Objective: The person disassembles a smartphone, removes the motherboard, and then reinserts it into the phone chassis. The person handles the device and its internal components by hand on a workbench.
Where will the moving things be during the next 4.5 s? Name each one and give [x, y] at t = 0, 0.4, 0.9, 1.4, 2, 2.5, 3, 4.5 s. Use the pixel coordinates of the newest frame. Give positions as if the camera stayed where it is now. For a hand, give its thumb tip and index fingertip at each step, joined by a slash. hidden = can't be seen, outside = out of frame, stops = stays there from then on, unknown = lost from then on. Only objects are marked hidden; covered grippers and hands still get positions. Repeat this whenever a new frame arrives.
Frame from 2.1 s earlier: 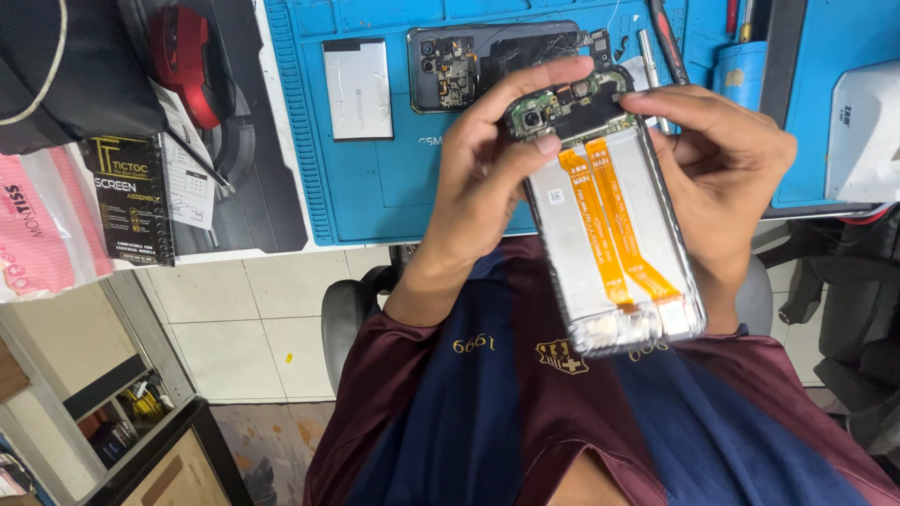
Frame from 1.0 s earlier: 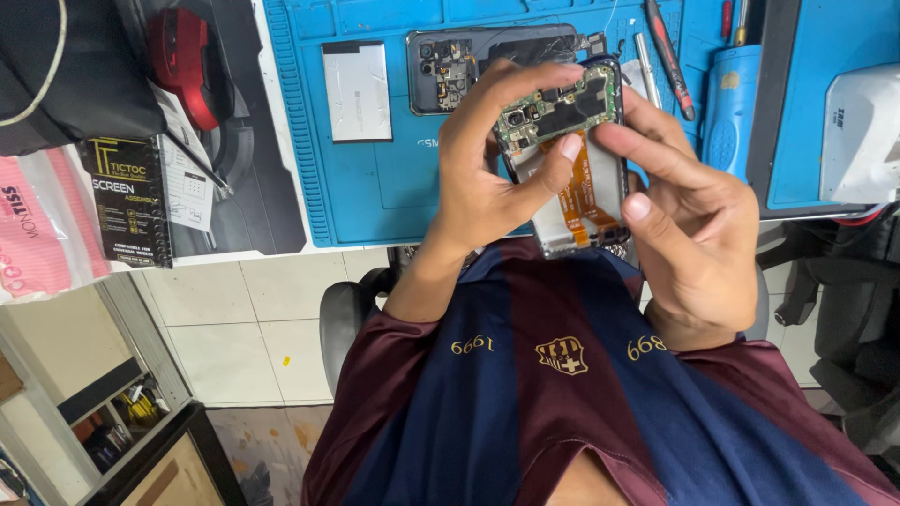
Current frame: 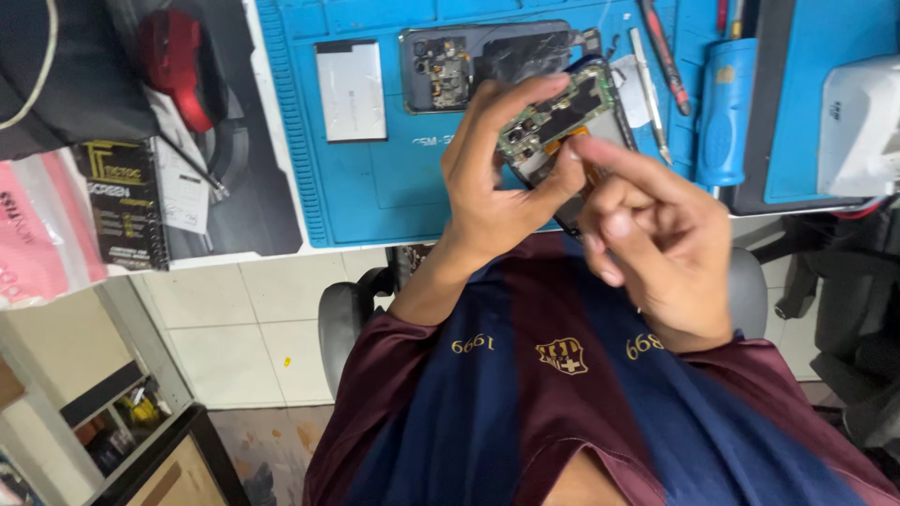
phone chassis with orange flex cables: [568, 149] [562, 144] [559, 138] [551, 131] [552, 140] [556, 141] [557, 150] [556, 149]
green phone motherboard: [557, 115] [550, 116] [540, 105] [525, 96] [521, 100] [528, 100] [569, 113] [574, 107]
left hand: [579, 138]/[549, 80] [574, 135]/[537, 81] [566, 122]/[527, 69] [550, 108]/[511, 61] [536, 109]/[504, 66] [542, 111]/[517, 64] [563, 133]/[523, 55] [559, 128]/[533, 58]
right hand: [621, 216]/[600, 154] [616, 196]/[602, 131] [615, 181]/[593, 120] [603, 160]/[576, 106] [612, 117]/[647, 65] [574, 121]/[584, 90] [614, 123]/[648, 35] [604, 125]/[627, 84]

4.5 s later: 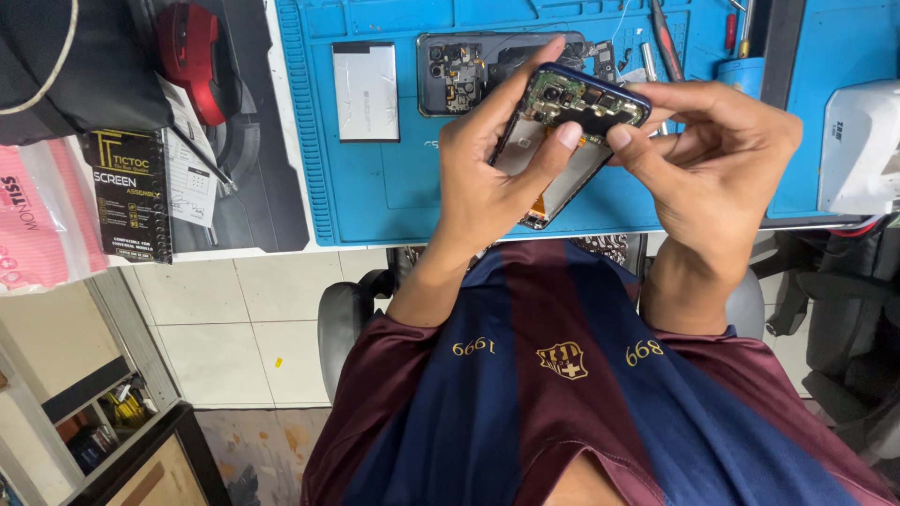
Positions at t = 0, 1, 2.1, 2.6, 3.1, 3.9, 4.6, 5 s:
phone chassis with orange flex cables: [567, 148] [551, 150] [562, 156] [555, 155] [577, 164] [580, 187] [584, 201] [586, 168]
green phone motherboard: [586, 107] [563, 105] [571, 109] [562, 109] [593, 95] [603, 124] [605, 131] [589, 99]
left hand: [571, 126]/[548, 57] [578, 128]/[549, 84] [566, 109]/[554, 95] [565, 107]/[549, 93] [535, 123]/[542, 70] [542, 143]/[540, 93] [548, 140]/[562, 102] [539, 125]/[540, 77]
right hand: [615, 126]/[639, 86] [601, 143]/[616, 102] [601, 117]/[609, 99] [590, 118]/[597, 102] [629, 101]/[631, 95] [630, 135]/[647, 122] [626, 138]/[656, 80] [642, 152]/[693, 118]

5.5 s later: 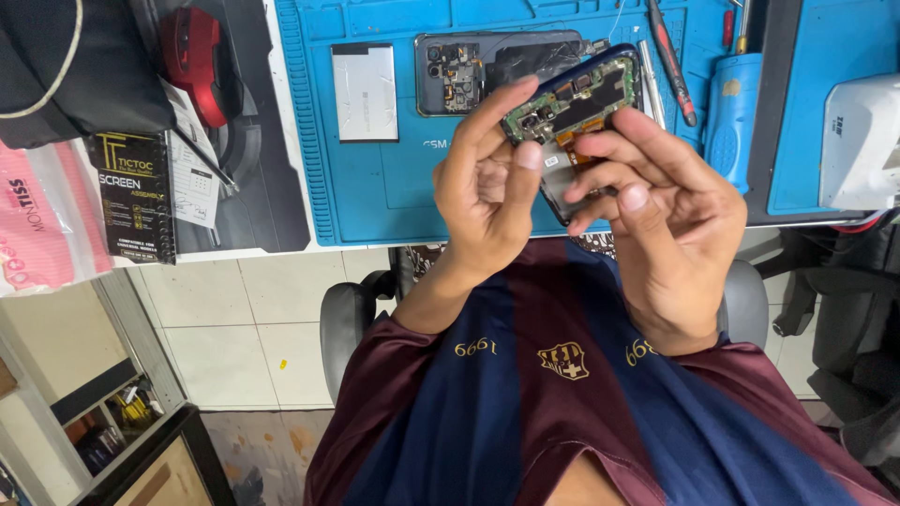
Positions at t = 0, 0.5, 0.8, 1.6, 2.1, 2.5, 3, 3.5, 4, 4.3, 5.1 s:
phone chassis with orange flex cables: [579, 138] [577, 136] [573, 128] [562, 119] [548, 116] [542, 118] [539, 130] [542, 137] [541, 144] [538, 145] [544, 160]
green phone motherboard: [572, 103] [567, 104] [565, 107] [559, 92] [548, 79] [541, 78] [537, 89] [543, 93] [543, 100] [541, 92] [553, 99]
left hand: [532, 143]/[515, 85] [579, 151]/[514, 76] [547, 138]/[512, 100] [540, 113]/[516, 74] [531, 81]/[503, 36] [526, 75]/[503, 35] [524, 82]/[506, 46] [529, 88]/[511, 50] [530, 91]/[519, 57] [526, 82]/[517, 44] [550, 128]/[540, 60]
right hand: [629, 183]/[624, 122] [640, 180]/[620, 129] [641, 151]/[615, 129] [574, 136]/[619, 94] [581, 85]/[594, 89] [576, 86]/[596, 86] [575, 80]/[584, 61] [570, 87]/[579, 66] [569, 86]/[573, 71] [563, 115]/[600, 56] [573, 121]/[584, 96]

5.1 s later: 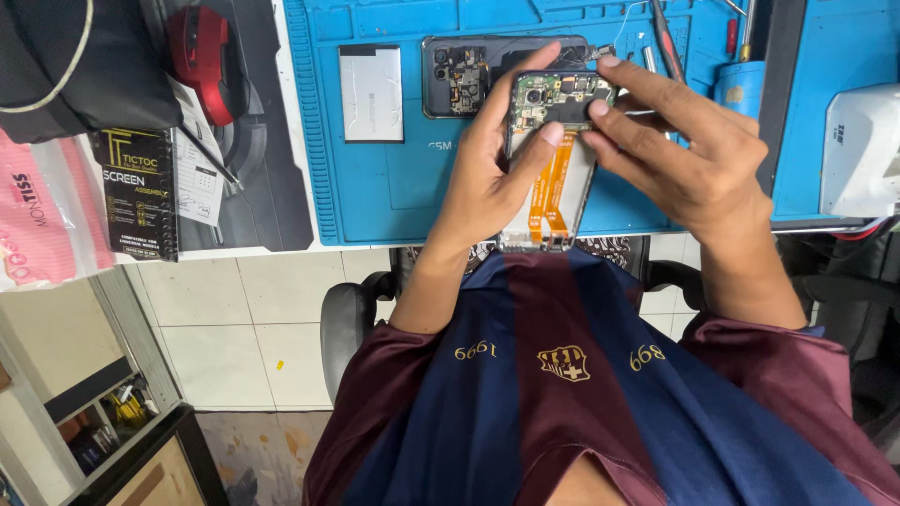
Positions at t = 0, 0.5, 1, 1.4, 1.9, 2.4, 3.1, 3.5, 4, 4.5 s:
phone chassis with orange flex cables: [551, 163] [554, 170] [554, 174] [556, 174] [559, 178] [560, 181] [557, 184] [560, 186] [559, 192] [565, 209]
green phone motherboard: [562, 103] [568, 105] [571, 111] [571, 109] [573, 113] [576, 118] [572, 132] [574, 144] [567, 152] [579, 159]
left hand: [559, 131]/[550, 64] [566, 140]/[556, 67] [571, 146]/[558, 66] [572, 146]/[559, 68] [574, 148]/[560, 73] [577, 156]/[565, 76] [572, 165]/[570, 106] [574, 174]/[569, 112] [571, 182]/[560, 121] [575, 193]/[563, 116]
right hand: [582, 124]/[593, 100] [589, 136]/[596, 116] [599, 141]/[598, 125] [598, 137]/[598, 118] [614, 137]/[591, 118] [607, 140]/[597, 128] [576, 163]/[583, 113] [579, 168]/[583, 124] [584, 201]/[590, 138] [602, 182]/[612, 155]

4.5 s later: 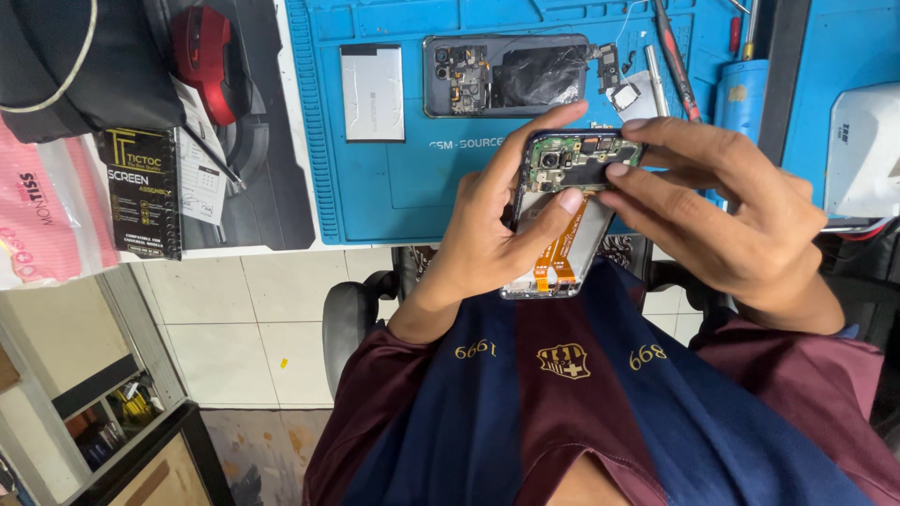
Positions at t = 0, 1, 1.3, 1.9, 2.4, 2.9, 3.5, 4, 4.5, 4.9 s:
phone chassis with orange flex cables: [568, 212] [578, 222] [578, 225] [576, 202] [579, 184] [576, 183] stops
green phone motherboard: [582, 163] [595, 180] [610, 196] stops
left hand: [578, 196]/[566, 120] [590, 221]/[564, 115] [595, 221]/[563, 108] [590, 190]/[591, 152] [608, 198]/[604, 162] [606, 199]/[596, 168] [606, 200]/[595, 166] [602, 191]/[589, 164] [597, 198]/[593, 168] [595, 198]/[591, 168]
right hand: [605, 186]/[616, 159] [626, 206]/[627, 199] [629, 207]/[646, 214] [636, 203]/[635, 227] [628, 198]/[625, 220] [621, 205]/[618, 218] [631, 200]/[625, 217] [615, 203]/[613, 217] [629, 201]/[620, 215] [631, 202]/[621, 214]

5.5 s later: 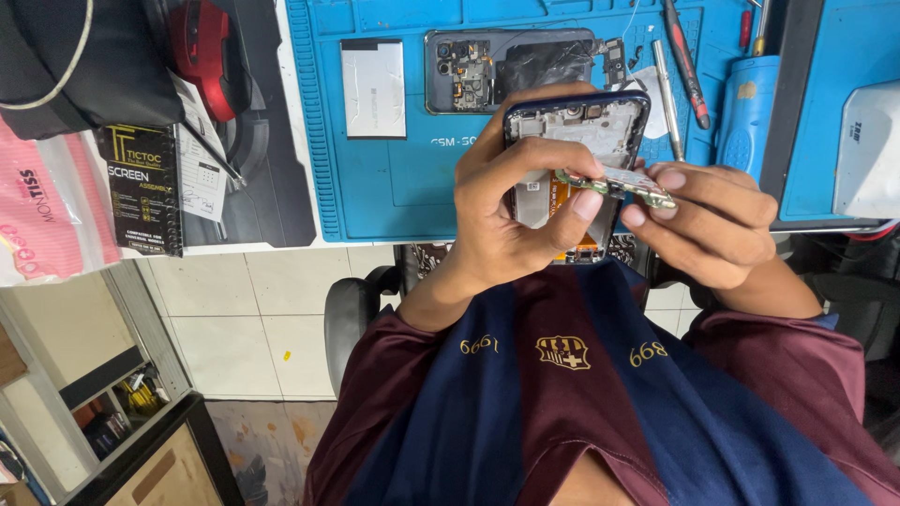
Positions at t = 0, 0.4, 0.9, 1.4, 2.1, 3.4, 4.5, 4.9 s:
green phone motherboard: [617, 187] [615, 186] [618, 185] [618, 185] [614, 184] [613, 188] [607, 111] [582, 122]
left hand: [600, 194]/[592, 163] [601, 192]/[594, 161] [606, 191]/[596, 158] [607, 191]/[596, 158] [603, 194]/[594, 158] [599, 195]/[590, 162] [581, 165]/[551, 67] [591, 175]/[547, 58]
right hand: [630, 200]/[621, 209] [633, 200]/[649, 204] [626, 198]/[650, 209] [628, 194]/[648, 204] [633, 193]/[647, 203] [636, 191]/[645, 204] [619, 142]/[657, 108] [593, 155]/[616, 124]

